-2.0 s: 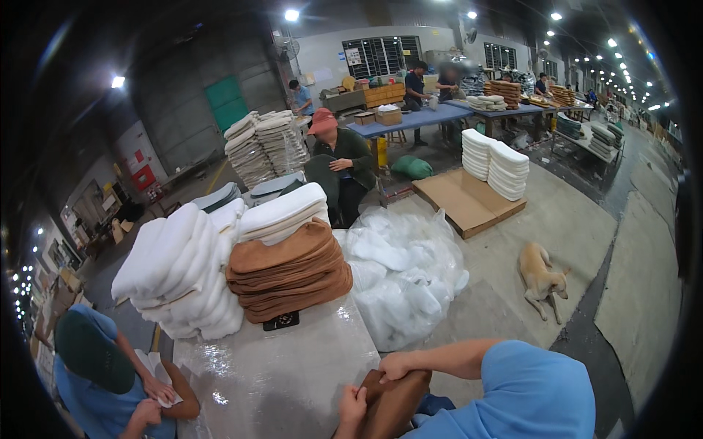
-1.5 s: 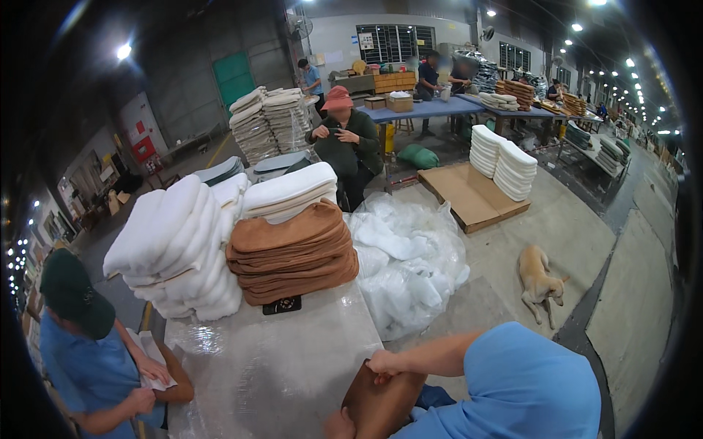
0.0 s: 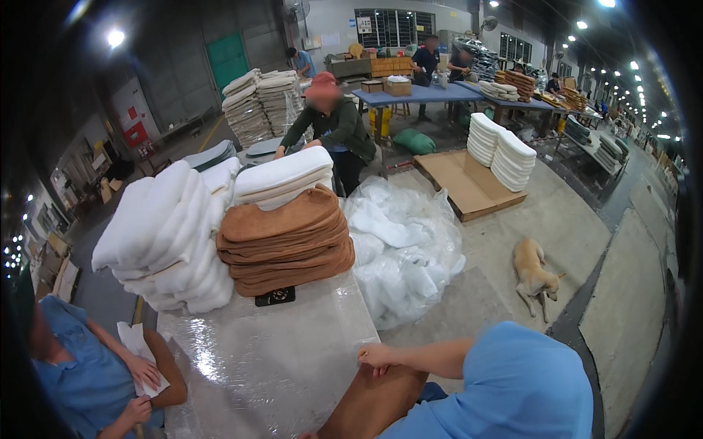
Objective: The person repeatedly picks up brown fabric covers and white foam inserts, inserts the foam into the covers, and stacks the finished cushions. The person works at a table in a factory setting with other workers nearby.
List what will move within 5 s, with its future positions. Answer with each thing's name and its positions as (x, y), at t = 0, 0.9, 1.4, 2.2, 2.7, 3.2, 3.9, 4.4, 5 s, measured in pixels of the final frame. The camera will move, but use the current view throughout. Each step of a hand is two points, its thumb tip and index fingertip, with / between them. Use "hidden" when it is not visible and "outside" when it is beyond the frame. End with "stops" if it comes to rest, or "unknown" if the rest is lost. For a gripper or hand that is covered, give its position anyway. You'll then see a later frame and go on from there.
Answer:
brown fabric cushion with white foam insert: (371, 404) (350, 401) (301, 336) (368, 415) (380, 427) (389, 427) (388, 428) (391, 437) (384, 429)
left hand: (327, 423)/(323, 424) (244, 428)/(251, 417) (304, 374)/(278, 355) outside/(346, 428) (381, 390)/(378, 380) (397, 379)/(393, 384) (410, 377)/(407, 381) (419, 375)/(412, 381) (419, 376)/(407, 381)
right hand: (356, 358)/(359, 361) (386, 356)/(384, 352) (378, 384)/(377, 355) (418, 370)/(402, 381) (410, 360)/(409, 366) (407, 370)/(408, 369) (416, 370)/(420, 376) (417, 385)/(419, 388) (413, 391)/(415, 391)

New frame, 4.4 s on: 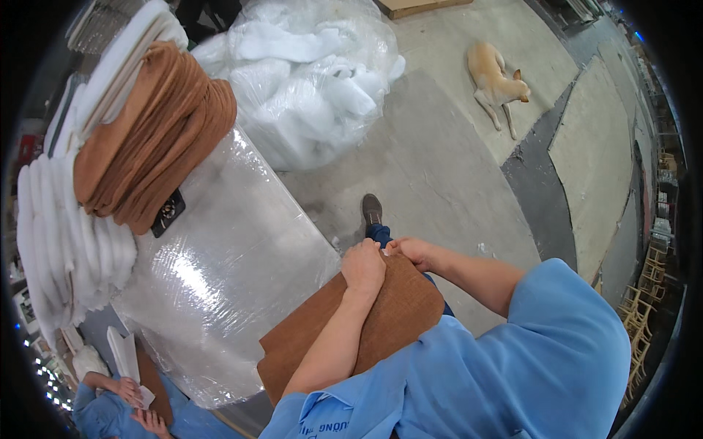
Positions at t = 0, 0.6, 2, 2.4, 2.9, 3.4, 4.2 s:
brown fabric cushion with white foam insert: (368, 324) (357, 317) (345, 305) (350, 305) (327, 316) (334, 316) (356, 316)
left hand: (378, 243)/(371, 251) (378, 247)/(364, 252) (274, 310)/(277, 313) (271, 308)/(277, 313) (245, 354)/(250, 353) (280, 364)/(296, 363) (281, 350)/(296, 356)
right hand: (379, 250)/(383, 254) (376, 260)/(379, 260) (342, 236)/(355, 234) (335, 221)/(346, 221) (350, 206)/(352, 186) (376, 230)/(388, 237) (368, 230)/(383, 242)

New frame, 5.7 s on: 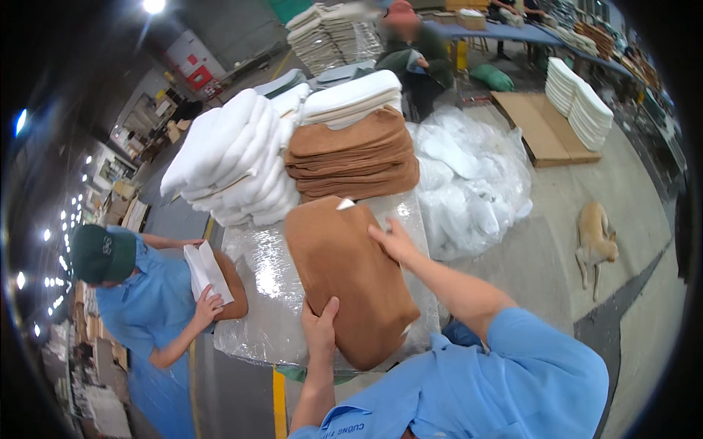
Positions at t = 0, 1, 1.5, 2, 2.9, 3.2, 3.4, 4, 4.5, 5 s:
brown fabric cushion with white foam insert: (349, 280) (403, 354) (410, 346) (409, 347) (401, 348) (405, 348) (408, 350) (406, 351) (387, 296) (346, 292)
left hand: (335, 298)/(320, 285) (374, 339)/(374, 328) (377, 333)/(373, 333) (375, 331)/(369, 333) (337, 387)/(354, 393) (351, 383)/(366, 390) (351, 379)/(367, 387) (337, 367)/(349, 367) (368, 356)/(344, 325) (369, 323)/(330, 295)
right hand: (371, 220)/(377, 217) (381, 328)/(382, 323) (390, 310)/(397, 309) (386, 309)/(396, 305) (444, 289)/(464, 271) (440, 298)/(459, 296) (441, 297)/(463, 296) (436, 271)/(441, 279) (410, 207)/(398, 220) (345, 304)/(344, 289)

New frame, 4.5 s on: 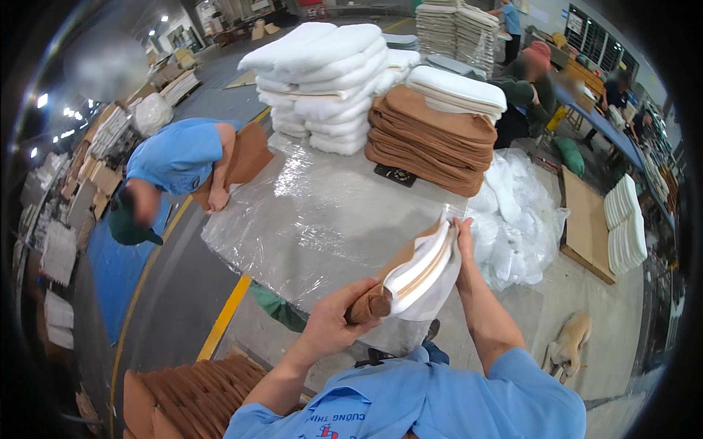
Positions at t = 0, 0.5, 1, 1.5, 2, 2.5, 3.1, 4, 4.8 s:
brown fabric cushion with white foam insert: (412, 277) (404, 250) (425, 248) (433, 252) (437, 265) (445, 259) (449, 251) (369, 260) (343, 262)
left hand: (377, 323)/(373, 281) (404, 291)/(380, 246) (438, 304)/(410, 237) (443, 310)/(415, 241) (425, 265)/(435, 210) (439, 260)/(441, 261) (443, 237)/(451, 242) (342, 299)/(335, 277) (282, 214)/(298, 218)
right hand: (467, 214)/(446, 218) (403, 261)/(408, 246) (451, 242)/(450, 230) (444, 262)/(450, 258) (440, 274)/(448, 271) (448, 270)/(455, 267) (458, 252)/(457, 253) (397, 261)/(381, 231) (352, 283)/(359, 261)

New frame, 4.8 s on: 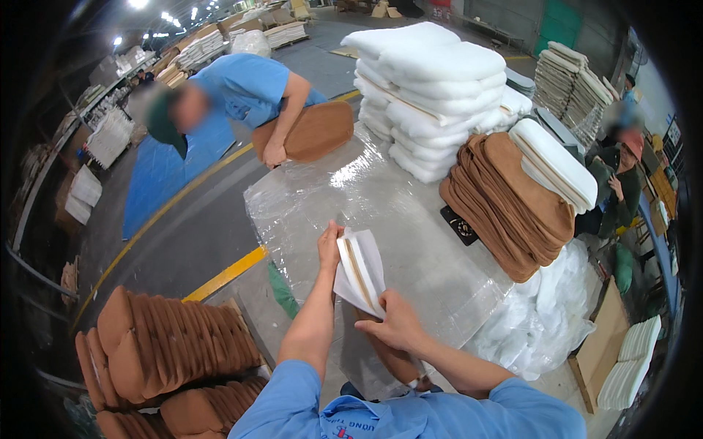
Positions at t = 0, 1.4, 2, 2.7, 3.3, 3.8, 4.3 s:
brown fabric cushion with white foam insert: (367, 294) (380, 318) (374, 305) (369, 301) (365, 306) (356, 317) (365, 320)
left hand: (330, 216)/(345, 226) (357, 236)/(362, 235) (350, 247)/(357, 249) (338, 253)/(345, 252) (334, 259)/(341, 259) (324, 223)/(335, 217) (334, 242)/(342, 237)
right hand: (364, 322)/(382, 302) (368, 237)/(363, 247) (357, 273)/(371, 273) (348, 233)/(340, 238) (340, 248)/(335, 245) (326, 251)/(330, 235) (315, 226)/(324, 200)

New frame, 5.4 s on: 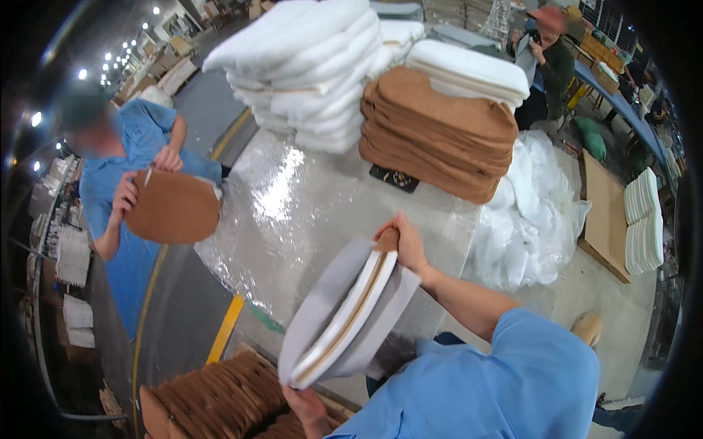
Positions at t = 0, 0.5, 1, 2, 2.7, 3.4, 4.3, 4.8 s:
brown fabric cushion with white foam insert: (345, 312) (374, 284) (394, 287) (372, 271) (368, 270) (382, 265) (389, 255) (393, 256)
left hand: (282, 382)/(286, 364) (383, 322)/(363, 298) (360, 225)/(356, 221) (348, 222)/(350, 219) (327, 161)/(357, 157) (349, 202)/(373, 200) (358, 184)/(360, 172) (370, 177)/(368, 165)
right hand: (399, 209)/(376, 235) (350, 183)/(341, 194) (354, 202)/(351, 193) (359, 219)/(355, 218) (344, 227)/(343, 227) (366, 224)/(363, 222) (370, 167)/(356, 158) (375, 208)/(366, 197)

